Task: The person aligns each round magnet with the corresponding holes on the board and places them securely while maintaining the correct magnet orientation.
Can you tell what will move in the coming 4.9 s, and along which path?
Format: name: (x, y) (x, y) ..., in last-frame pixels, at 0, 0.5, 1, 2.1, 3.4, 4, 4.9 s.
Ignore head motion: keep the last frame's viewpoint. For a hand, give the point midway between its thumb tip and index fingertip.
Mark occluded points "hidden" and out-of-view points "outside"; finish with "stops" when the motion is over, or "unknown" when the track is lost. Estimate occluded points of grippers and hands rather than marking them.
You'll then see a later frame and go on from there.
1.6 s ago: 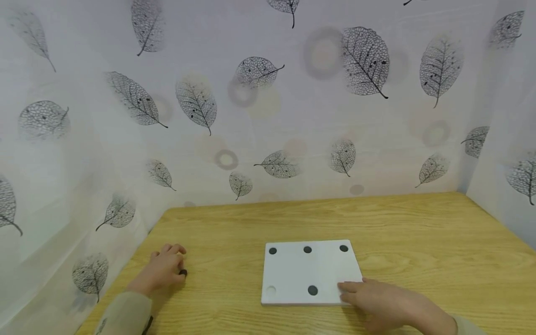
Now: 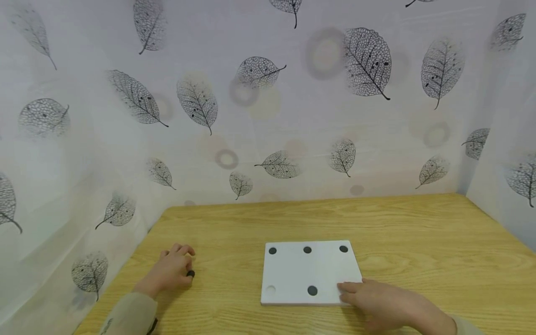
round black magnet: (191, 273) (192, 273) (195, 274) (200, 275) (207, 277) (209, 278) (212, 280)
left hand: (188, 276) (189, 277) (192, 278) (197, 280) (203, 281) (206, 282) (210, 285)

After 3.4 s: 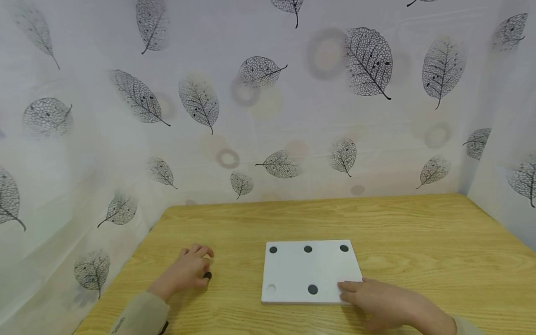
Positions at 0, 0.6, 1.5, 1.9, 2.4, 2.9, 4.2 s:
round black magnet: (208, 275) (210, 277) (213, 279) (215, 279) (218, 281) (221, 281) (229, 284)
left hand: (204, 280) (207, 281) (211, 284) (213, 285) (214, 285) (217, 286) (226, 290)

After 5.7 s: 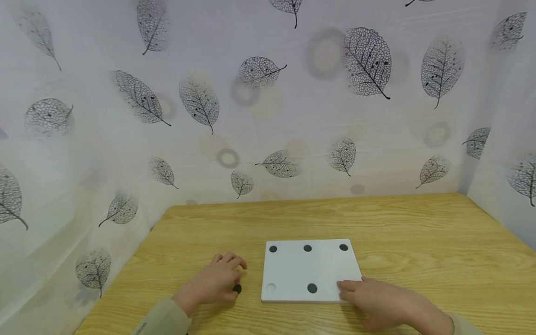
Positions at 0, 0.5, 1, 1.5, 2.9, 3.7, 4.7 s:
round black magnet: (238, 288) (240, 290) (243, 287) (246, 285) (254, 284) (259, 284) (262, 286)
left hand: (235, 293) (238, 295) (241, 292) (244, 290) (252, 290) (258, 290) (261, 292)

